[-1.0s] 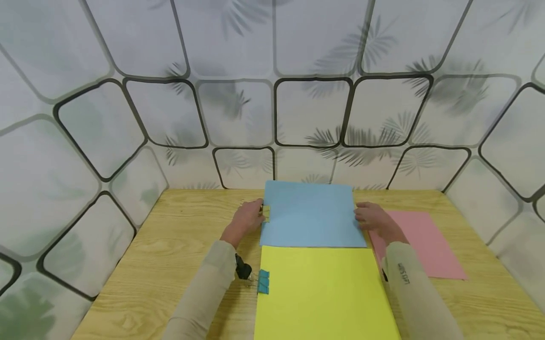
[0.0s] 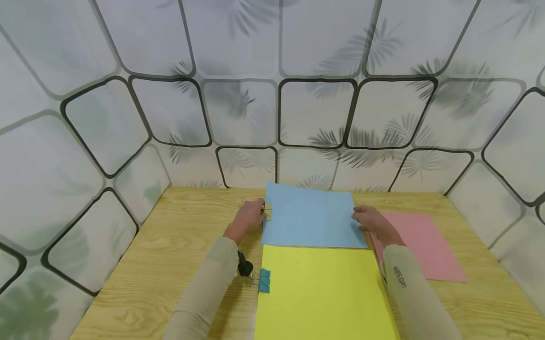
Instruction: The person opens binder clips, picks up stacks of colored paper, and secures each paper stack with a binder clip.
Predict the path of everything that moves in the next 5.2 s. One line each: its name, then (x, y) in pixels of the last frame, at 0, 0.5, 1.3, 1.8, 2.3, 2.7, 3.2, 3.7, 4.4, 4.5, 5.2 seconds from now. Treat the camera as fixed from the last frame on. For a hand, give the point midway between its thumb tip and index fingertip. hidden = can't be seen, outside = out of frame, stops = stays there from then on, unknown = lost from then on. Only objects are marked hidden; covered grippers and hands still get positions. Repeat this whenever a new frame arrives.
left hand: (265, 211) (264, 213) (264, 212) (265, 213) (266, 209) (265, 206) (260, 196) (251, 190) (241, 193) (240, 195) (237, 199)
right hand: (353, 212) (353, 213) (347, 199) (350, 198) (362, 186) (375, 181) (387, 182) (376, 189) (368, 195) stops

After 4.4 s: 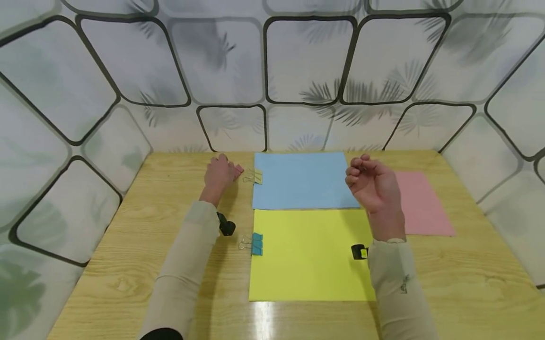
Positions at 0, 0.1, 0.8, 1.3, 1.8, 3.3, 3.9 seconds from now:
pink binder clip: (238, 171) (238, 171) (228, 174) (227, 176) (230, 178) (230, 177) (223, 173)
left hand: (228, 162) (227, 164) (224, 169) (216, 169) (217, 175) (219, 182) (218, 180)
right hand: (365, 160) (363, 161) (365, 160) (392, 169) (395, 180) (396, 192) (397, 192)

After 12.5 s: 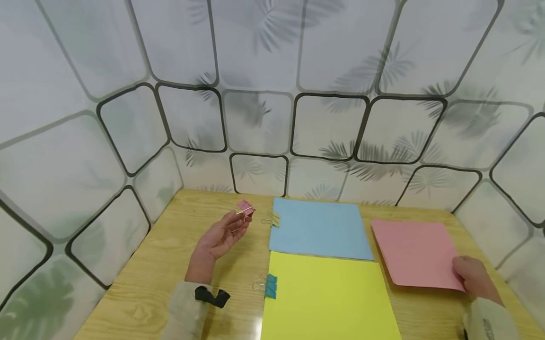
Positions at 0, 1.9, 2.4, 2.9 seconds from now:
pink paper stack: (417, 253) hidden hidden (420, 242)

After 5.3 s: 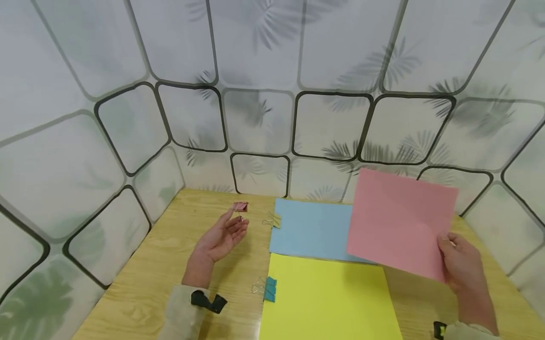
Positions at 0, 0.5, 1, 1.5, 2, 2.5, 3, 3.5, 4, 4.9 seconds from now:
pink binder clip: (240, 207) (245, 209) (248, 209) (258, 213) (261, 216) (262, 216) (262, 216) (264, 215) (260, 208) (270, 206)
pink paper stack: hidden hidden (390, 225) (384, 226) (379, 225) (376, 225) (379, 224) (374, 224) (377, 219) (357, 217)
left hand: (238, 213) (243, 215) (242, 213) (251, 216) (254, 219) (254, 219) (255, 218) (255, 217) (252, 211) (261, 209)

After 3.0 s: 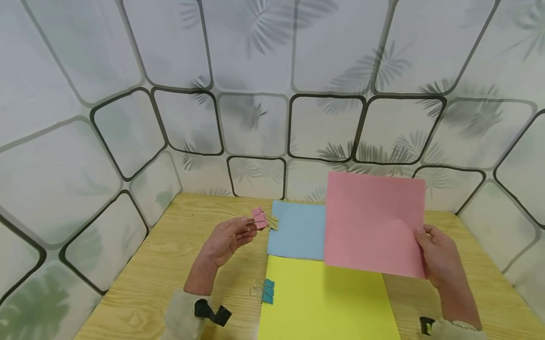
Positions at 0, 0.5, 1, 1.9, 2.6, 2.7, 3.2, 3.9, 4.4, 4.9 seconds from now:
pink binder clip: (259, 218) (260, 217) (257, 210) (266, 208) (273, 212) (274, 213) (274, 216) stops
pink paper stack: (375, 224) (370, 224) (372, 218) (353, 217) (348, 218) (348, 217) (344, 217) (335, 219) stops
left hand: (251, 220) (251, 219) (249, 213) (257, 211) (262, 212) (264, 214) stops
right hand: (410, 228) (405, 225) (409, 224) (390, 221) (387, 215) (387, 215) (382, 214) (372, 213) stops

